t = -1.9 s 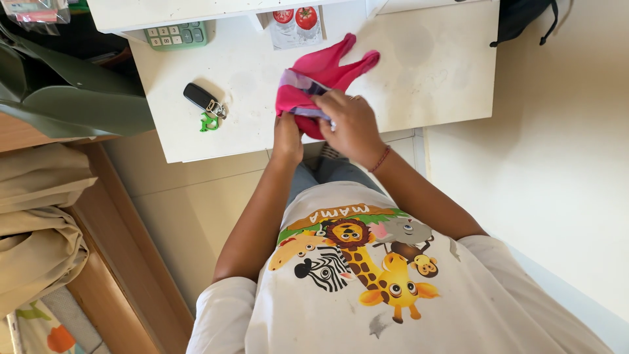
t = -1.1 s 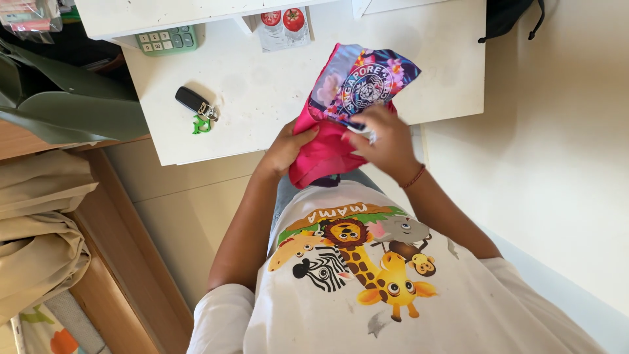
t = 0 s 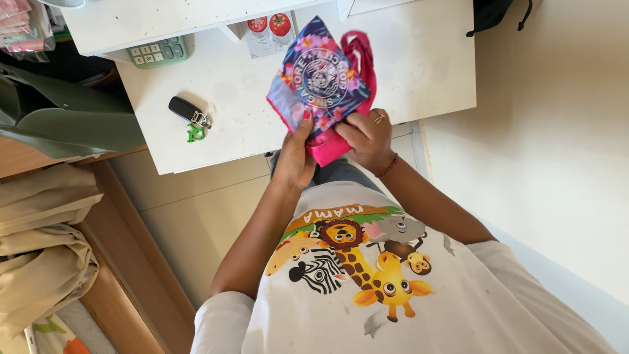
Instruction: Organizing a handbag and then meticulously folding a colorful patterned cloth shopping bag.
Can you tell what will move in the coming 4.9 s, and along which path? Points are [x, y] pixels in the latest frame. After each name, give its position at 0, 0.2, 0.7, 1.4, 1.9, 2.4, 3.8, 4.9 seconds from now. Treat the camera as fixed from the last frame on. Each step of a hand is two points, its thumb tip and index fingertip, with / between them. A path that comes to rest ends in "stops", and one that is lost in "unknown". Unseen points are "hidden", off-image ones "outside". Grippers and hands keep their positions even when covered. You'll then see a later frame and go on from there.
pink and floral foldable shopping bag: [324, 88] [314, 95] [332, 104] [272, 83] [296, 86] [309, 96] [316, 114] [305, 126]
small crumpled white paper: [366, 131] [367, 131] [359, 136] [350, 142] hidden hidden hidden [357, 152]
left hand: [305, 118]/[321, 111] [299, 121]/[301, 111] [322, 134]/[322, 121] [273, 107]/[272, 101] [301, 116]/[297, 105] [309, 120]/[302, 103] [291, 121]/[288, 115] [317, 144]/[313, 132]
right hand: [334, 139]/[338, 126] [352, 122]/[371, 91] [337, 122]/[332, 100] [344, 115]/[349, 93] [332, 108]/[317, 105] [333, 104]/[325, 84] [340, 108]/[341, 72] [339, 131]/[336, 137]

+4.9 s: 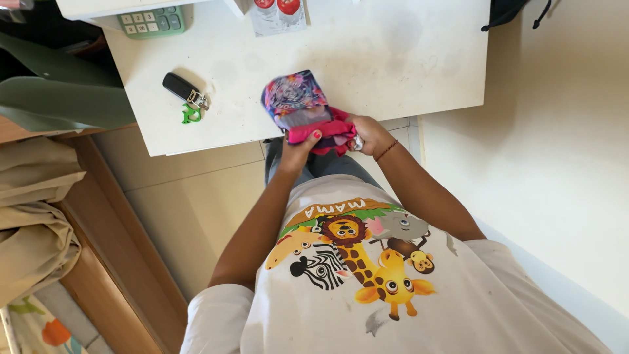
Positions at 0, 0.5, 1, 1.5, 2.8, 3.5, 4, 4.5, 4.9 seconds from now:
pink and floral foldable shopping bag: [307, 112] [309, 113] [302, 108] [305, 112] [321, 126] [329, 123] [320, 116] [316, 113] [310, 114]
left hand: [318, 132]/[314, 120] [313, 129]/[313, 121] [299, 122]/[308, 116] [312, 125]/[322, 122] [312, 131]/[305, 114] [301, 113]/[297, 114] [310, 100]/[308, 103] [314, 103]/[312, 100] [308, 99]/[312, 94]
right hand: [341, 120]/[338, 126] [339, 117]/[327, 134] [345, 141]/[337, 122] [327, 157]/[320, 129] [342, 132]/[336, 130] [362, 127]/[354, 124] [333, 134]/[327, 134] [333, 108]/[326, 101] [316, 106]/[315, 86]

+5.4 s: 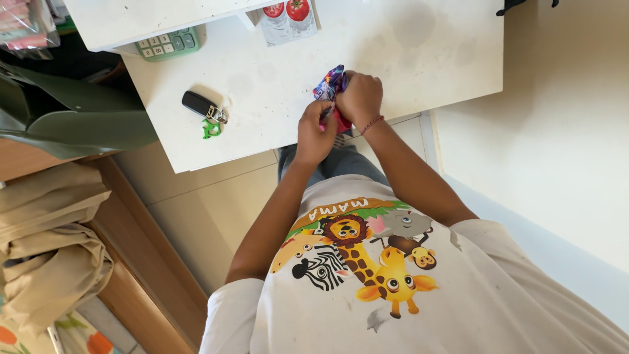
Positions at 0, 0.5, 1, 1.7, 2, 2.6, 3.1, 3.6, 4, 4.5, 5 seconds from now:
pink and floral foldable shopping bag: [331, 94] [344, 88] [338, 97] [337, 126] [336, 118] [334, 133] [338, 119] [343, 118] [333, 106] [349, 98] [340, 101]
left hand: [328, 114]/[328, 105] [329, 101]/[322, 103] [317, 97]/[314, 91] [326, 131]/[327, 130] [341, 140]/[332, 143] [325, 139]/[327, 132] [339, 143]/[336, 140] [324, 126]/[326, 110] [314, 111]/[314, 108] [347, 125]/[340, 128] [314, 108]/[301, 84]
right hand: [344, 90]/[343, 88] [351, 84]/[350, 83] [349, 132]/[338, 95] [339, 130]/[348, 105] [346, 124]/[350, 115] [347, 145]/[347, 141] [338, 124]/[349, 110] [352, 118]/[357, 99] [338, 146]/[350, 87] [351, 105]/[365, 91] [342, 112]/[358, 95]

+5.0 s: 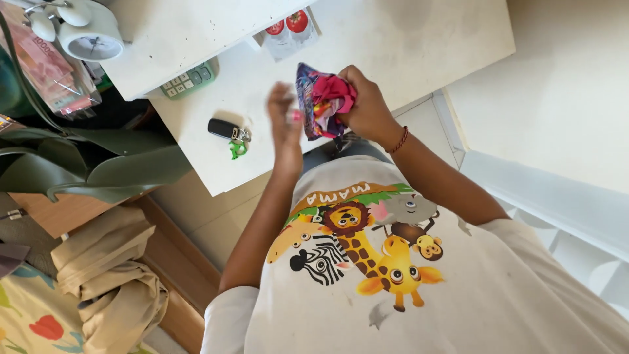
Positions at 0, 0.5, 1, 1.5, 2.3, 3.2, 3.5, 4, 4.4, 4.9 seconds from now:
pink and floral foldable shopping bag: [323, 100] [319, 110] [319, 124] [311, 115] [315, 122] [296, 112] [310, 125] [307, 129] [310, 133] [309, 139]
left hand: [299, 113]/[283, 93] [322, 134]/[292, 85] [308, 118]/[294, 91] [310, 116]/[313, 100] [332, 129]/[324, 111] [275, 115]/[293, 95] [301, 141]/[314, 105] [320, 133]/[313, 118] [286, 134]/[315, 121] [286, 146]/[321, 121]
right hand: [328, 110]/[339, 90] [326, 117]/[331, 98] [331, 132]/[328, 104] [336, 127]/[325, 97] [333, 128]/[332, 117] [335, 125]/[337, 127] [328, 130]/[331, 107] [322, 138]/[322, 118] [322, 128]/[330, 115] [335, 145]/[324, 122]

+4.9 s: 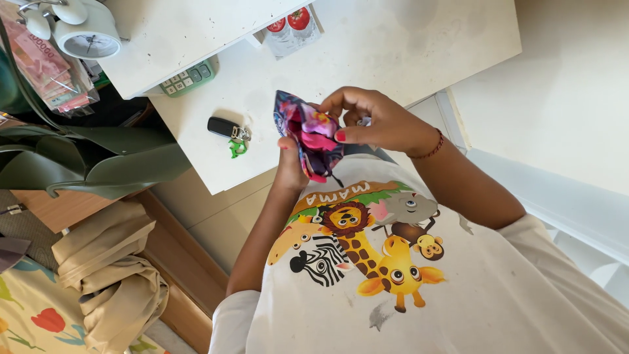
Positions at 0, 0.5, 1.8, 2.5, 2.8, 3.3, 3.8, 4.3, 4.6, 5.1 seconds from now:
pink and floral foldable shopping bag: [309, 134] [325, 131] [329, 134] [292, 152] [301, 153] [300, 156] [298, 154] [301, 159] [311, 169] [282, 158]
small crumpled white paper: [365, 121] hidden hidden hidden hidden [362, 142] hidden hidden hidden hidden
left hand: [285, 141]/[322, 115] [317, 160]/[322, 113] [308, 125]/[316, 113] [295, 123]/[298, 117] [282, 133]/[294, 122] [268, 140]/[291, 120] [319, 138]/[305, 128] [307, 140]/[302, 129] [314, 151]/[311, 133] [287, 144]/[289, 132]
right hand: [336, 140]/[324, 116] [327, 157]/[330, 111] [344, 132]/[341, 120] [326, 157]/[324, 154] [337, 116]/[330, 119] [330, 126]/[329, 128] [335, 138]/[325, 134] [323, 147]/[314, 144] [329, 134]/[325, 141] [317, 144]/[313, 134]

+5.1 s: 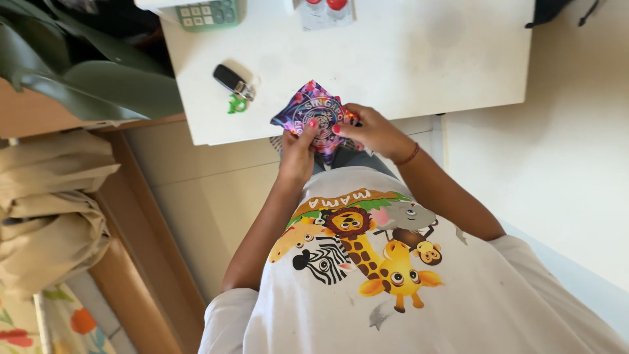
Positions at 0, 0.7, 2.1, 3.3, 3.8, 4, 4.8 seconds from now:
pink and floral foldable shopping bag: [313, 119] [314, 73] [326, 38] [326, 38] [315, 60] [300, 82] [304, 87]
black car key with green charm: [234, 87] [259, 78] [270, 101] [272, 104] [267, 111] [264, 112] [297, 136]
small crumpled white paper: hidden hidden [294, 102] [345, 86] hidden hidden hidden
left hand: [307, 119]/[311, 109] [268, 88]/[273, 86] [280, 111]/[274, 88] [276, 105]/[281, 103] [269, 103]/[279, 104] [271, 102]/[278, 98] [289, 117]/[301, 108]
right hand: [337, 129]/[333, 119] [333, 91]/[336, 87] [286, 104]/[287, 100] [340, 73]/[332, 64] [328, 84]/[344, 57] [318, 97]/[322, 86] [332, 93]/[336, 62]

